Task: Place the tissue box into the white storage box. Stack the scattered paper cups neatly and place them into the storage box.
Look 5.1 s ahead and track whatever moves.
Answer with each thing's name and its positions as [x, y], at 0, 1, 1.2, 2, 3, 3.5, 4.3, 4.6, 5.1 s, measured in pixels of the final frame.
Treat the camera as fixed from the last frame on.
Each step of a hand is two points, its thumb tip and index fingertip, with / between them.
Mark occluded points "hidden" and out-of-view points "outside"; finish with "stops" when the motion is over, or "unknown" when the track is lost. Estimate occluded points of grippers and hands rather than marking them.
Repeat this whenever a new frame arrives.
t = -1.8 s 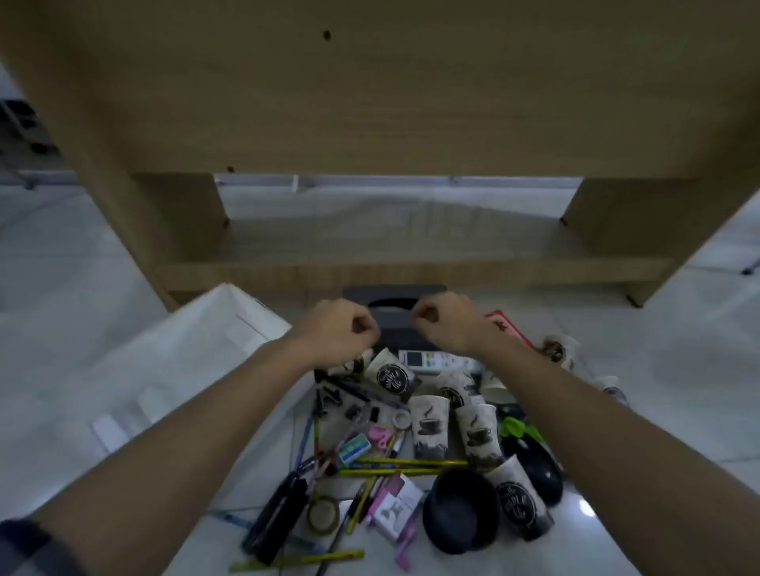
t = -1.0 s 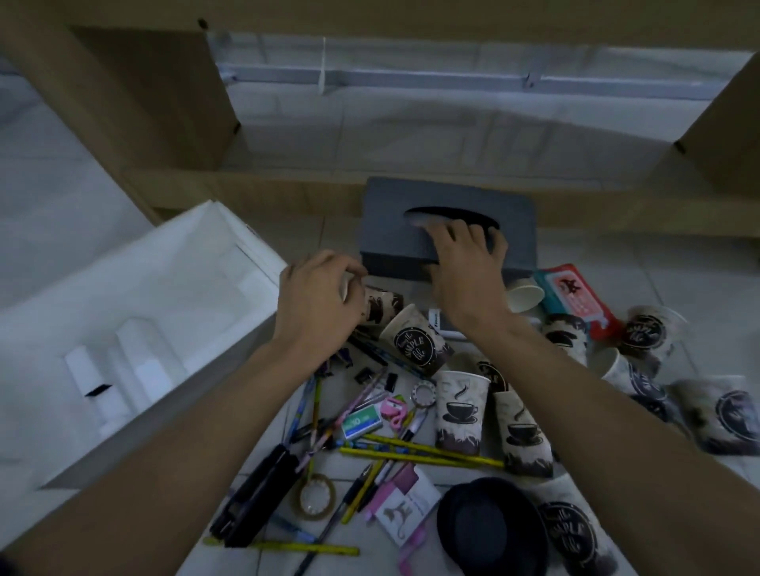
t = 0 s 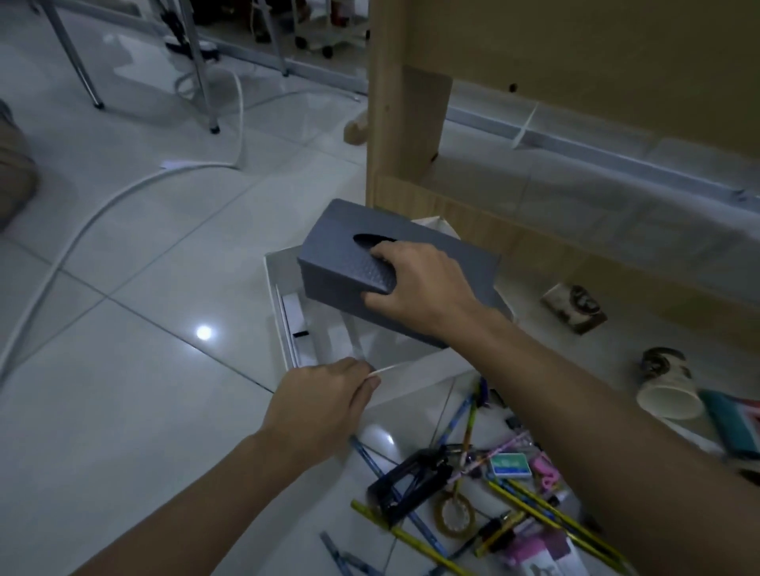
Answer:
gray tissue box: [392, 268] [346, 289] stops
printed paper cup: [635, 504] [635, 504] [635, 504] [635, 504] [631, 495] [554, 436] [600, 465] [599, 465] [619, 474]
printed paper cup: [580, 407] [580, 407] [580, 407] [580, 407] [580, 407] [569, 395] [629, 452] [623, 450] [642, 464]
printed paper cup: [698, 481] [698, 481] [698, 481] [698, 481] [698, 481] [698, 481] [669, 474] [705, 437] [648, 455]
printed paper cup: [706, 564] [706, 564] [706, 564] [706, 564] [706, 564] [706, 564] [706, 564] [706, 564] [719, 575]
left hand: [373, 376]/[364, 386] [372, 374]/[365, 385] [373, 378]/[364, 388] [494, 487]/[506, 480] [635, 494]/[612, 453] [577, 469]/[550, 426] [627, 504]/[595, 435] [624, 506]/[594, 434] [643, 517]/[612, 430]
right hand: [365, 291]/[369, 253] [355, 314]/[335, 278] [362, 319]/[344, 275] [558, 538]/[544, 515] [653, 470]/[648, 478] [562, 416]/[584, 395] [666, 460]/[680, 442] [735, 432]/[735, 433] [677, 520]/[674, 513]

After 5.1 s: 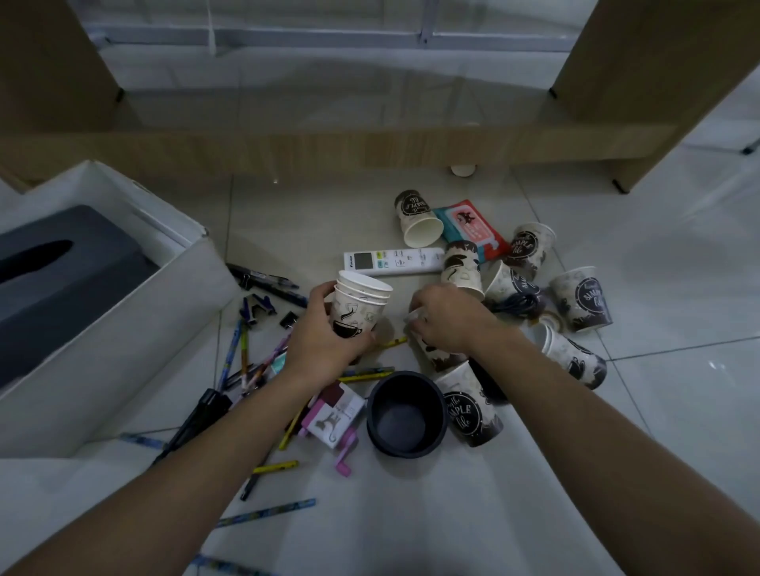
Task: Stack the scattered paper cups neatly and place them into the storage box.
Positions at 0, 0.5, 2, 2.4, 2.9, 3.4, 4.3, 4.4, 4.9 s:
printed paper cup: [355, 312] [369, 321] [375, 308] [381, 266] [386, 284] [379, 283] stops
printed paper cup: [437, 338] [404, 264] hidden hidden hidden hidden hidden hidden hidden
printed paper cup: [469, 404] [469, 404] [401, 265] [384, 246] [389, 265] stops
printed paper cup: [462, 267] [462, 267] [462, 267] [462, 267] [461, 270] [502, 296] [497, 316] [482, 311] [463, 311]
printed paper cup: [570, 355] [570, 355] [570, 355] [570, 355] [570, 355] [570, 355] [530, 290] [511, 285] [486, 287]
printed paper cup: [508, 285] [508, 285] [508, 285] hidden hidden hidden [534, 273] [527, 276] [519, 227]
left hand: [376, 333]/[340, 281] [390, 342]/[363, 289] [394, 327]/[355, 253] [401, 287]/[363, 224] [382, 304]/[351, 242] [481, 327]/[493, 265] [525, 363]/[491, 308] [500, 355]/[475, 306] [482, 356]/[458, 313]
right hand: [411, 318]/[414, 314] [405, 267]/[405, 278] [410, 274]/[414, 285] [443, 266]/[442, 245] [472, 287]/[471, 260] [552, 296]/[534, 278] [564, 270]/[533, 285] [551, 270]/[540, 258] [536, 221]/[536, 223]

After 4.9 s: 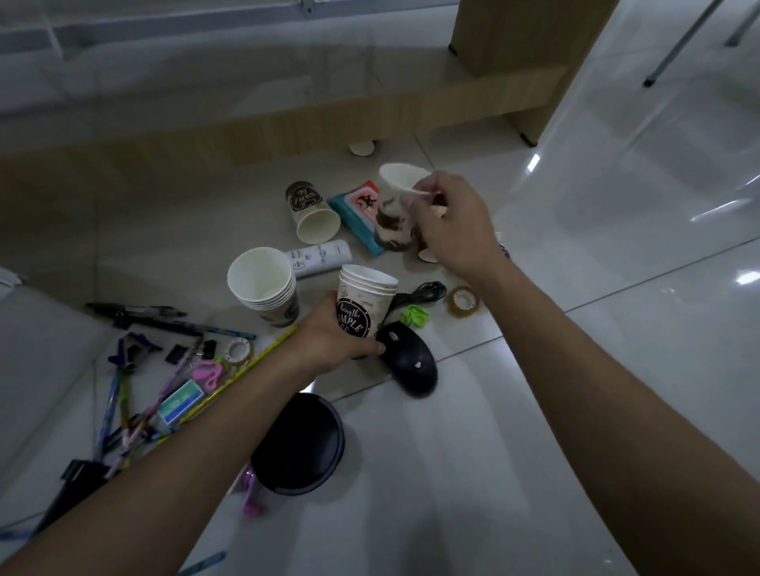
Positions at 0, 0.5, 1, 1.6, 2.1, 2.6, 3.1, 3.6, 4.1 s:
printed paper cup: [361, 306] [358, 285] [376, 305] [370, 281] [374, 269] [361, 276] [334, 270] [320, 276] [319, 299]
printed paper cup: [399, 204] [373, 248] [394, 270] hidden hidden hidden hidden hidden hidden
printed paper cup: [490, 264] [490, 264] [490, 232] [377, 245] [382, 247] hidden hidden hidden hidden
printed paper cup: [435, 219] [435, 219] [435, 219] [435, 219] [440, 225] [343, 188] [341, 182] [343, 243] [338, 273]
printed paper cup: [311, 211] [311, 211] [311, 211] [311, 211] [311, 211] [311, 211] [311, 211] [311, 211] [276, 217]
left hand: [385, 352]/[360, 308] [388, 333]/[364, 287] [408, 349]/[378, 303] [401, 328]/[369, 278] [400, 312]/[371, 274] [392, 316]/[362, 285] [379, 306]/[349, 289] [379, 302]/[341, 283] [361, 339]/[335, 311]
right hand: [409, 196]/[412, 198] [407, 240]/[406, 224] [497, 226]/[514, 212] [395, 250]/[385, 264] [440, 209]/[460, 194] [350, 224]/[359, 162] [329, 183]/[362, 146] [343, 188]/[334, 204] [292, 198]/[287, 193]

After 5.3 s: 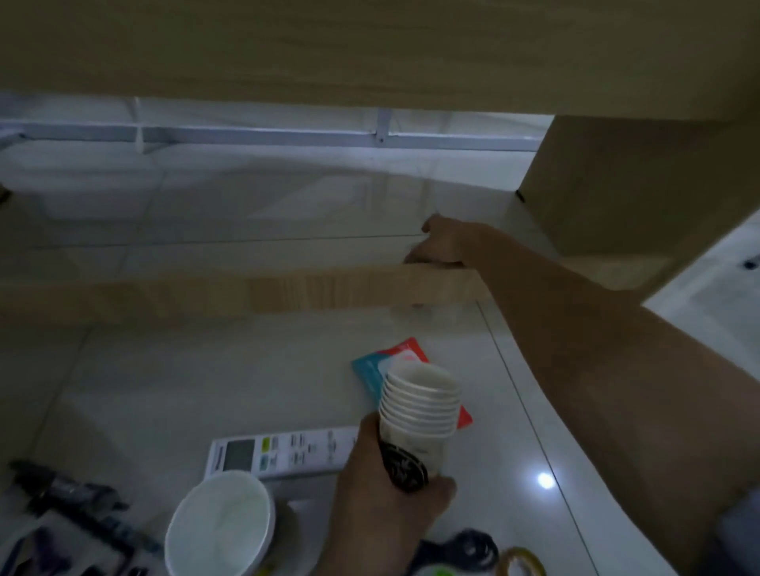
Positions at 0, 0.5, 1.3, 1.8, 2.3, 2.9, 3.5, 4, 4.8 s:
printed paper cup: [226, 528] [226, 528] [226, 528] [224, 544] [250, 532] outside outside outside outside
printed paper cup: [411, 457] [394, 448] [325, 545] [189, 549] hidden hidden hidden hidden hidden
printed paper cup: hidden [402, 226] [343, 421] [203, 439] [242, 467] outside outside outside outside
left hand: [460, 481]/[412, 420] [446, 468]/[391, 396] outside/[343, 483] outside/[160, 480] outside/[213, 492] outside outside outside outside
right hand: [403, 260]/[425, 238] [414, 203]/[419, 207] [288, 551]/[345, 440] [165, 554]/[212, 470] outside/[255, 460] unknown

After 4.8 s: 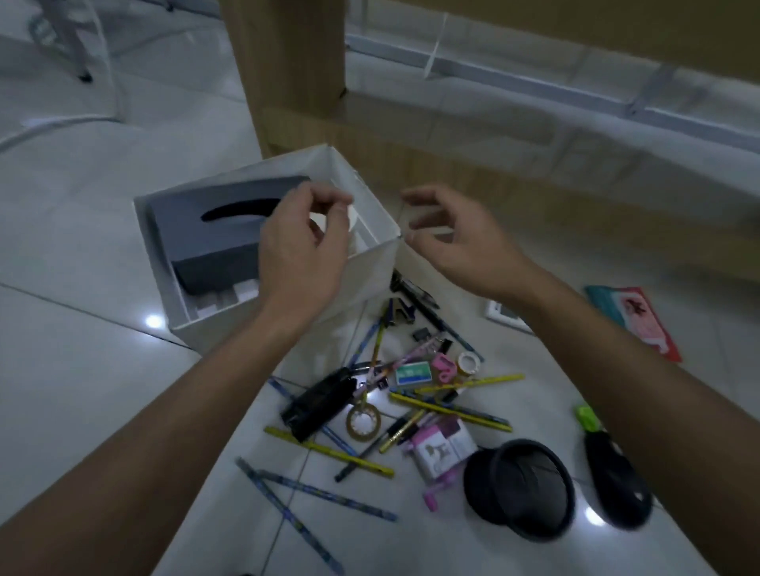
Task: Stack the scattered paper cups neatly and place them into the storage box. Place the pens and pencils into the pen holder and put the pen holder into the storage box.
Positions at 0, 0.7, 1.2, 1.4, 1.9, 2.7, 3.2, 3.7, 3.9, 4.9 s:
black mesh pen holder: [522, 489] [534, 473] [546, 476] stops
few yellow and blue pencils: [451, 407] [451, 407] [451, 407] [468, 413] [503, 345] [571, 449] [568, 423] stops
bunch of blue, yellow and pink pencils: [374, 344] [374, 344] [374, 344] [374, 344] [374, 344] [374, 344] [374, 344] [411, 344] [427, 344] [365, 359]
left hand: [336, 201]/[347, 198] [485, 451]/[518, 439] [455, 417]/[475, 412] [445, 400]/[463, 393] [503, 322]/[472, 281] [595, 413]/[609, 388] [441, 363]/[453, 358] [424, 342]/[425, 334] [431, 311]/[443, 322] [361, 316]/[386, 329]
right hand: [408, 228]/[402, 194] [559, 446]/[530, 434] [510, 396]/[499, 385] [476, 424]/[475, 405] [528, 371]/[529, 380] [599, 455]/[593, 406] [492, 328]/[490, 327] [460, 351]/[479, 340] [452, 340]/[470, 340] [383, 351]/[386, 365]

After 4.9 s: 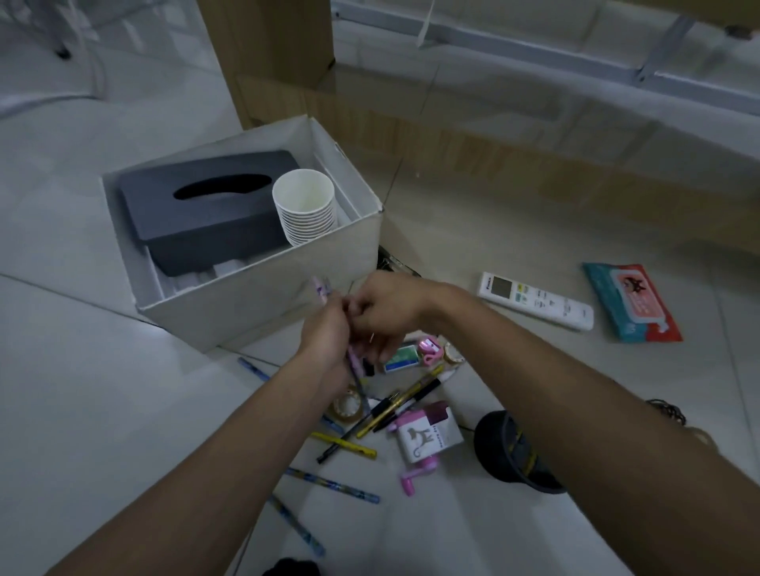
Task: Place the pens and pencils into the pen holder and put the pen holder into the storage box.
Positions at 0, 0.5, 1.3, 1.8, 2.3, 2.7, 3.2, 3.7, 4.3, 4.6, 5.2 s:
bunch of blue, yellow and pink pencils: [342, 336] [265, 363] [297, 379] [213, 431] [209, 456] [242, 404] [245, 388] [250, 417] [325, 359] [453, 315] [584, 414]
blue patterned pencil: [332, 485] [332, 485] [332, 485] [272, 450] [268, 451] [315, 354] [274, 406] hidden hidden hidden hidden
yellow pencil: [342, 444] [342, 444] [342, 444] [248, 466] [256, 462] [296, 369] [258, 406] hidden hidden hidden hidden
left hand: [335, 292]/[362, 305] [300, 323]/[300, 332] [309, 313]/[325, 342] [214, 366]/[232, 375] [200, 396]/[218, 401] [256, 330]/[255, 343] [212, 324]/[239, 342] [266, 330]/[262, 370] [318, 287]/[325, 312] [497, 309]/[495, 336] [624, 421]/[610, 395]
right hand: [355, 326]/[358, 340] [334, 316]/[347, 309] [301, 369]/[305, 378] [268, 523]/[292, 452] [291, 460]/[290, 443] [313, 401]/[320, 409] [314, 405]/[314, 404] [302, 504]/[308, 510] [371, 380]/[339, 393] [472, 371]/[437, 360] [677, 399]/[663, 376]

